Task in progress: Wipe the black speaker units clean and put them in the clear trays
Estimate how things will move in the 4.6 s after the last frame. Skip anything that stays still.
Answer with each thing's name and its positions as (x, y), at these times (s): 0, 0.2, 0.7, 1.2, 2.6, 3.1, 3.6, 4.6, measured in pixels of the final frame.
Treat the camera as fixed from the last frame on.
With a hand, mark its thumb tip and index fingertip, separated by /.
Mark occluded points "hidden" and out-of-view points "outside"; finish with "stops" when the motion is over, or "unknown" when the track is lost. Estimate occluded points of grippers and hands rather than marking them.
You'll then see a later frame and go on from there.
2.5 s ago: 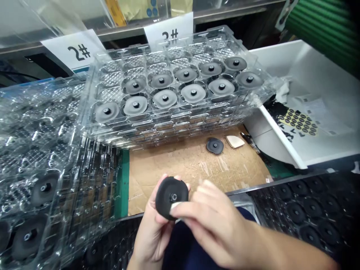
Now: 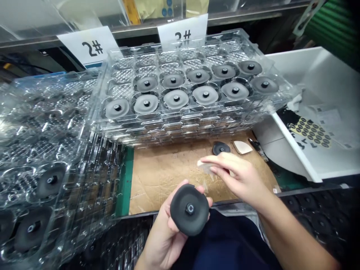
black speaker unit: (190, 210) (186, 206) (196, 215) (193, 214) (176, 216) (189, 219) hidden hidden
white wedge sponge: (206, 167) (206, 188) (199, 201) hidden (198, 173) (206, 192) (176, 195) (155, 205)
left hand: (192, 214)/(188, 184) (189, 212)/(185, 182) (199, 211)/(209, 200) (185, 205)/(196, 187) (158, 230)/(171, 188) (172, 230)/(187, 188) unknown
right hand: (212, 170)/(200, 166) (212, 182)/(202, 177) (201, 204)/(187, 211) (202, 209)/(181, 212) (201, 174)/(193, 167) (214, 202)/(201, 195) (193, 206)/(173, 207) (173, 213)/(157, 203)

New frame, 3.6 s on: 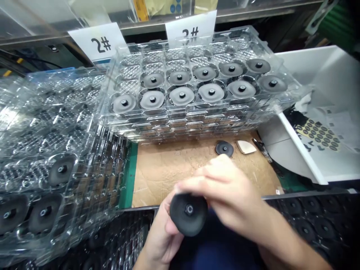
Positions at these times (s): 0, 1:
white wedge sponge: (180, 188) (160, 196)
right hand: (196, 199)/(177, 200) (177, 204)/(162, 194)

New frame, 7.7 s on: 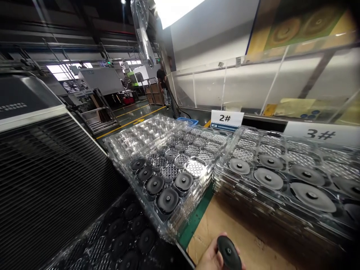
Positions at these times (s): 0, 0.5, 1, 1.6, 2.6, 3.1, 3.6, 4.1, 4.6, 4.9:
black speaker unit: (229, 253) (231, 256) (234, 260) outside outside outside outside outside outside outside

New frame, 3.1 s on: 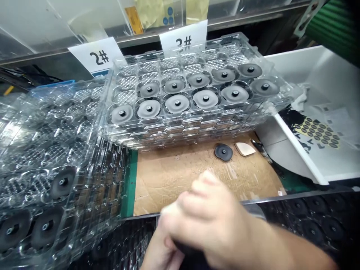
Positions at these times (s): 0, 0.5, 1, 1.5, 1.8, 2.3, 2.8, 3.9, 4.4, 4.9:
black speaker unit: (178, 216) (178, 216) (173, 203) (179, 217) (181, 213) (178, 194) (178, 191) (177, 209) (181, 205) (176, 203)
white wedge sponge: (180, 205) (177, 183) (191, 192) (175, 205) (184, 208) (204, 183) (199, 190) (180, 237) (200, 199) (192, 221)
right hand: (179, 229)/(166, 231) (186, 189)/(171, 189) (189, 195)/(179, 185) (201, 207)/(185, 198) (203, 213)/(183, 206) (206, 188)/(201, 178) (201, 188)/(195, 182) (179, 227)/(163, 224) (211, 214)/(195, 203) (200, 219)/(186, 216)

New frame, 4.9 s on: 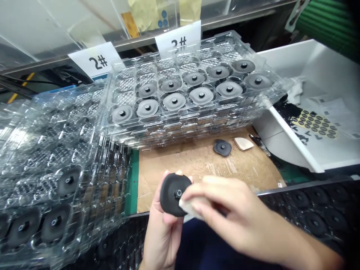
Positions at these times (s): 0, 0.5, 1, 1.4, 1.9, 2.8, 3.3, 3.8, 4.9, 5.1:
black speaker unit: (176, 194) (169, 183) (176, 185) (178, 196) (172, 194) (173, 201) (178, 199) hidden (183, 213) (181, 212)
white wedge sponge: (191, 208) (199, 181) (202, 191) (183, 211) (208, 231) (170, 214) (183, 182) (165, 180) (181, 200) (194, 212)
left hand: (180, 203)/(167, 176) (157, 191)/(163, 170) (169, 193)/(170, 172) (178, 205)/(173, 176) (167, 202)/(170, 178) (180, 206)/(176, 183) (178, 203)/(174, 181) unknown
right hand: (199, 206)/(185, 203) (198, 180)/(192, 178) (202, 194)/(191, 186) (198, 215)/(184, 218) (200, 222)/(193, 226) (182, 211)/(166, 211) (188, 195)/(176, 196) (181, 186)/(168, 188) (184, 202)/(172, 207) (183, 214)/(170, 209)

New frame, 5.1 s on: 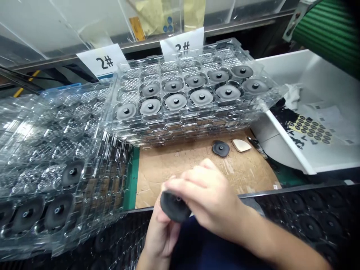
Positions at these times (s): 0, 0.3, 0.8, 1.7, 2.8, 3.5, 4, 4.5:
black speaker unit: (178, 204) (175, 202) (179, 198) (184, 174) (183, 180) (179, 180) (188, 184) (191, 198)
white wedge sponge: (191, 204) (208, 220) (193, 222) (170, 153) (174, 170) (173, 180) (201, 176) hidden
right hand: (180, 203)/(168, 199) (207, 215)/(199, 211) (184, 211)/(171, 219) (188, 153)/(176, 156) (192, 172)/(175, 176) (182, 188)/(169, 187) (207, 179)/(194, 174) (189, 185)/(173, 189)

